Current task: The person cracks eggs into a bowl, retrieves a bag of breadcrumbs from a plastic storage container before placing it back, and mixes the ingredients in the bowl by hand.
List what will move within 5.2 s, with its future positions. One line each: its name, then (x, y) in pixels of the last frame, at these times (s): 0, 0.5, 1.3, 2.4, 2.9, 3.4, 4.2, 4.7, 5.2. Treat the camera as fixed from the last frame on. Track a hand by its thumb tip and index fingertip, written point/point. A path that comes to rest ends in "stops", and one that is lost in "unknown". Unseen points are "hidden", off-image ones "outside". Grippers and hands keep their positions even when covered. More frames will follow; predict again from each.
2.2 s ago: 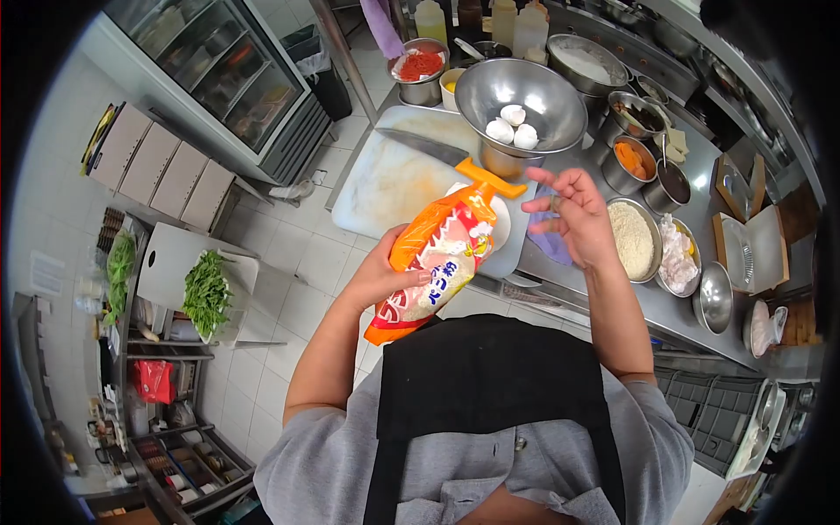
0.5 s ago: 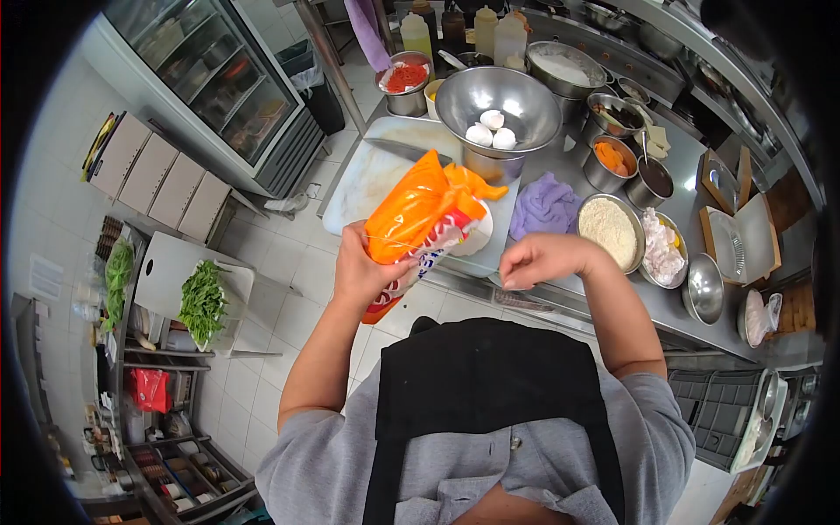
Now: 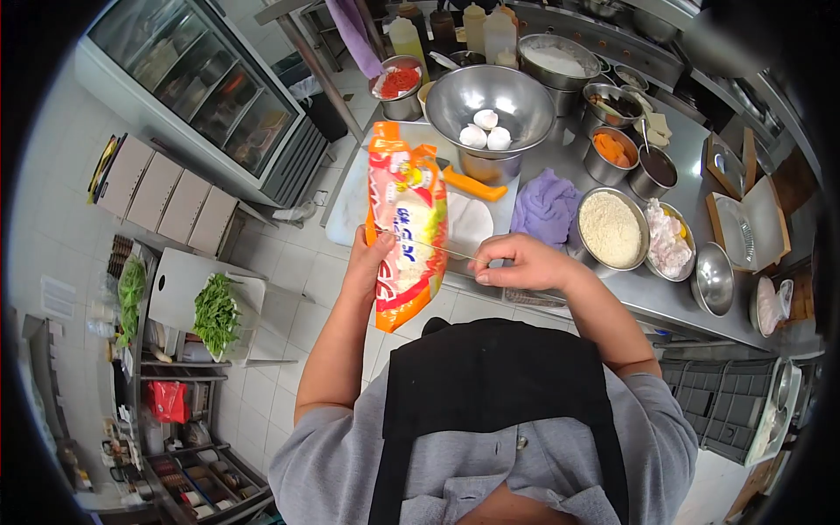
orange breadcrumb bag: (408, 230) (427, 203) (622, 347) (551, 347) (558, 354) (574, 368) (583, 378) (593, 377) (587, 366)
translucent plastic container lid: hidden (595, 374) (595, 374) (601, 375) (601, 376) (637, 383) (645, 383) stops
left hand: (393, 232)/(385, 218) (405, 220)/(424, 213) (589, 404)/(594, 345) (551, 349)/(547, 330) (556, 356)/(557, 335) (580, 367)/(575, 354) (595, 376)/(592, 372) (596, 382)/(592, 370) (586, 357)/(593, 350)
right hand: (482, 283)/(476, 278) (463, 311)/(502, 212) (601, 428)/(659, 362) (567, 360)/(572, 359) (569, 368)/(572, 363) (617, 390)/(625, 381) (624, 390)/(634, 381) (633, 393)/(641, 385) (633, 396)/(640, 389)

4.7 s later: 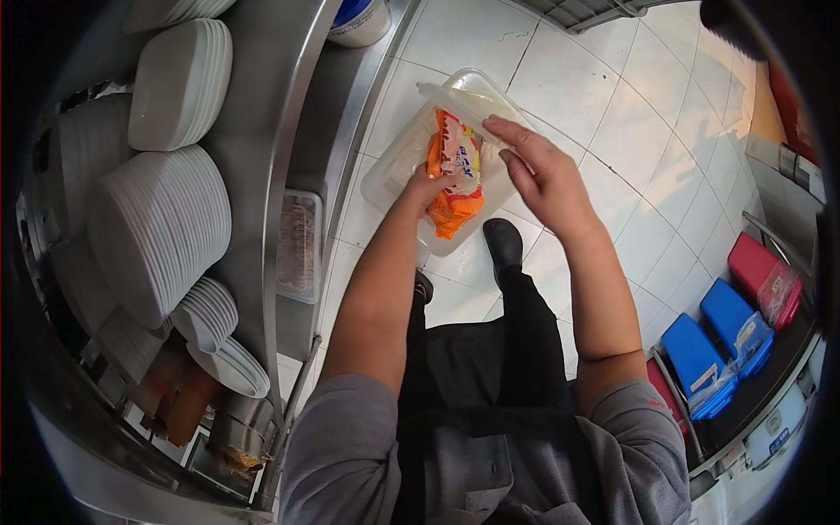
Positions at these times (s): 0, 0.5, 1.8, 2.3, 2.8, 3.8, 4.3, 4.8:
orange breadcrumb bag: (454, 171) (436, 151) (433, 168) (357, 166) (316, 151) hidden hidden hidden
clear plastic storage container: (444, 164) (444, 164) (449, 181) (379, 161) (349, 143) (333, 138) (326, 135) (326, 135)
translucent plastic container lid: (470, 114) (476, 117) (449, 177) (385, 158) (349, 138) (324, 135) (313, 134) (313, 134)
left hand: (463, 177)/(441, 161) (416, 155)/(406, 135) (365, 214)/(390, 201) (305, 243)/(317, 219) (275, 178)/(281, 164) (356, 420)/(358, 414) (340, 487)/(344, 478) outside
right hand: (511, 154)/(494, 121) (521, 157)/(506, 127) (540, 117)/(533, 134) (473, 72)/(463, 84) (397, 104)/(418, 94) (581, 295)/(585, 278) (569, 316)/(561, 278) outside

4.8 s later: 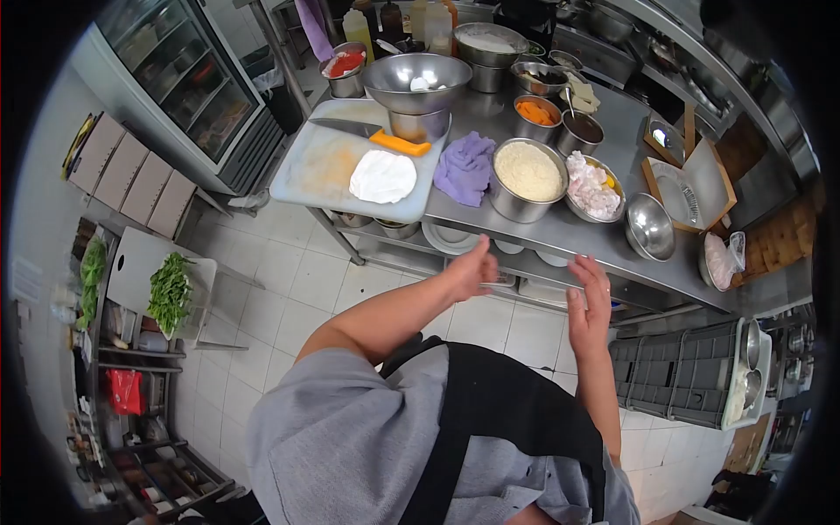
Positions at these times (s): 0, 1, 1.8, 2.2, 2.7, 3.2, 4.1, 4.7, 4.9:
purple cloth: (465, 168) (459, 161) (468, 243) (477, 241) (469, 253) (443, 229) (464, 195) (459, 192) (457, 191)
knife with orange handle: (373, 134) (373, 134) (373, 134) (373, 134) (373, 134) (373, 134) (368, 133) (314, 167) (298, 182)
left hand: (487, 237)/(496, 263) (380, 246)/(381, 267) (394, 225)/(402, 233) (477, 226)/(500, 229) (394, 187)/(408, 187) (430, 201)/(440, 205) (377, 135)/(383, 130) (320, 174)/(321, 158) (294, 181)/(295, 171)
right hand: (562, 286)/(566, 272) (435, 154)/(438, 131) (463, 237)/(457, 217) (475, 231)/(479, 215) (459, 230)/(467, 222) (435, 196)/(438, 189) (435, 202)/(447, 179) stops

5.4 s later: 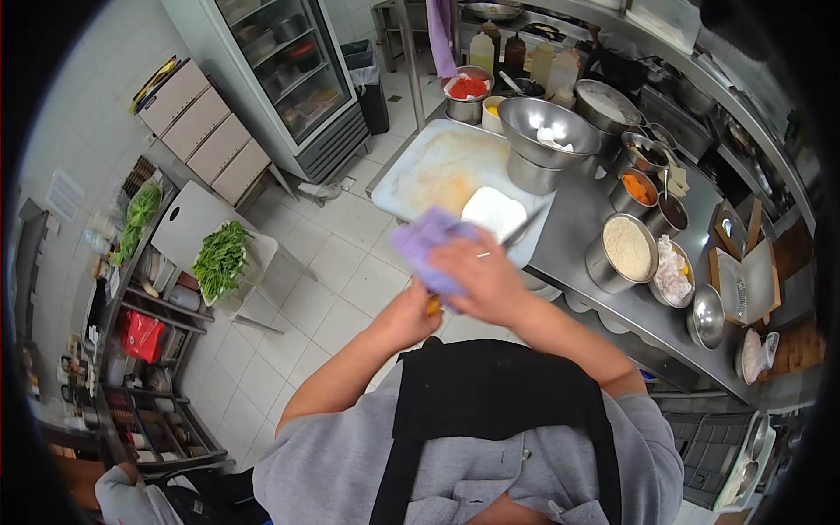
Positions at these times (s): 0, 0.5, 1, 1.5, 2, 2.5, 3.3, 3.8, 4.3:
purple cloth: (433, 249) (562, 227) (558, 243) (584, 198) (577, 206) (560, 256) (562, 253) (553, 271) (567, 238)
knife with orange handle: (479, 260) (353, 249) (438, 165) (475, 162) (486, 163) stops
left hand: (434, 306)/(433, 278) (350, 287)/(345, 259) (445, 170)/(443, 168) (479, 161)/(479, 160) (498, 161)/(497, 157) (524, 161)/(521, 145) (512, 145)/(506, 129) (478, 206)/(486, 197) (530, 240)/(542, 228)
right hand: (466, 281)/(453, 247) (556, 211)/(570, 196) (563, 221)/(578, 208) (579, 177)/(597, 174) (568, 204)/(570, 192) (546, 276)/(548, 250) (564, 258)/(565, 233) (545, 297)/(540, 279) (544, 252)/(556, 231)

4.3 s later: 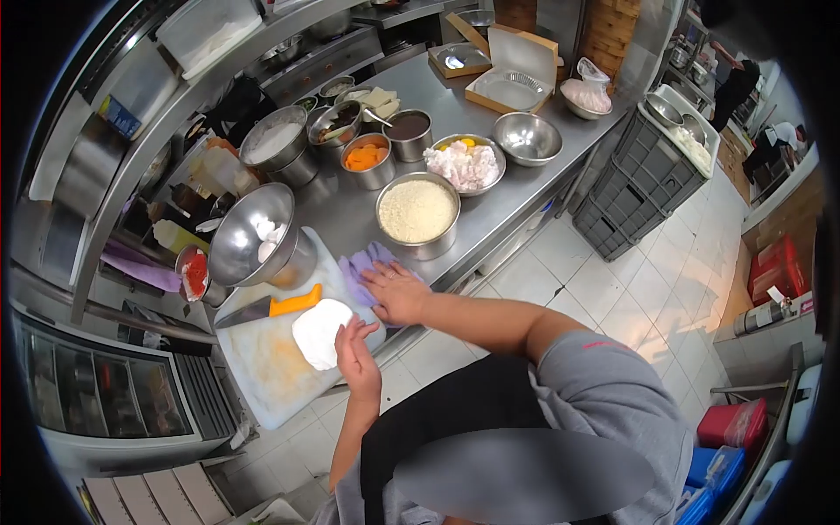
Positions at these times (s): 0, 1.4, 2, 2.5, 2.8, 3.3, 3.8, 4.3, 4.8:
purple cloth: (374, 276) (384, 261) stops
steel bowl of meat, flour and eggs: (465, 165) (465, 165) (465, 165) (477, 184) (481, 194) stops
left hand: (356, 335)/(350, 314) (429, 227)/(425, 223) (462, 201)/(458, 202) (468, 207)/(455, 207) (465, 213)/(453, 212) stops
right hand: (377, 304)/(362, 280) (529, 197)/(517, 191) (503, 174)/(499, 181) (497, 140)/(485, 137) (481, 138)/(465, 139) (471, 170)/(449, 176) (486, 152)/(470, 156) (472, 188)/(462, 170) (481, 178)/(467, 167)

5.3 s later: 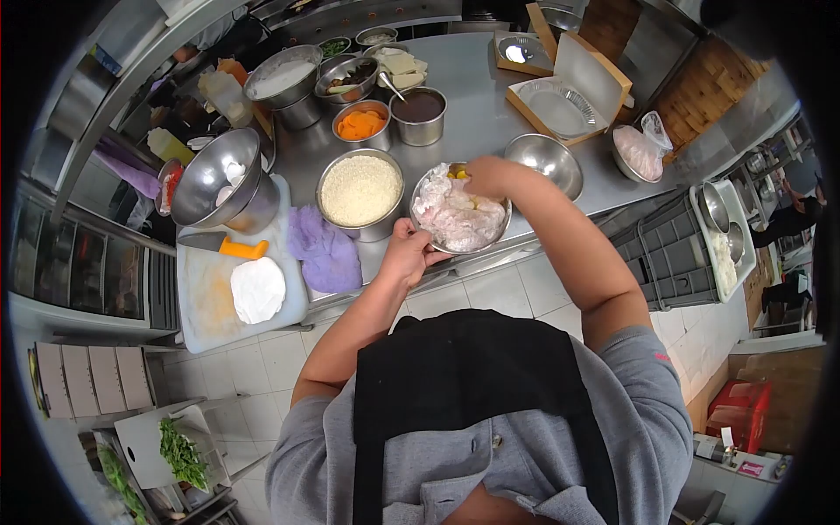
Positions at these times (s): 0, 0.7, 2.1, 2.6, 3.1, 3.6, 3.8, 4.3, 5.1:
left hand: (432, 231)/(421, 221) (436, 227)/(425, 217) (434, 227)/(424, 218) (435, 223)/(424, 216) (434, 226)/(423, 218) (433, 224)/(422, 216) (431, 222)/(421, 218) (434, 224)/(419, 202) (434, 222)/(416, 198)
right hand: (469, 187)/(470, 177) (457, 187)/(449, 178) (475, 179)/(466, 166) (464, 193)/(454, 169) (483, 193)/(476, 170) (475, 195)/(460, 172) (478, 188)/(459, 174) (477, 229)/(458, 168) (471, 181)/(469, 169)

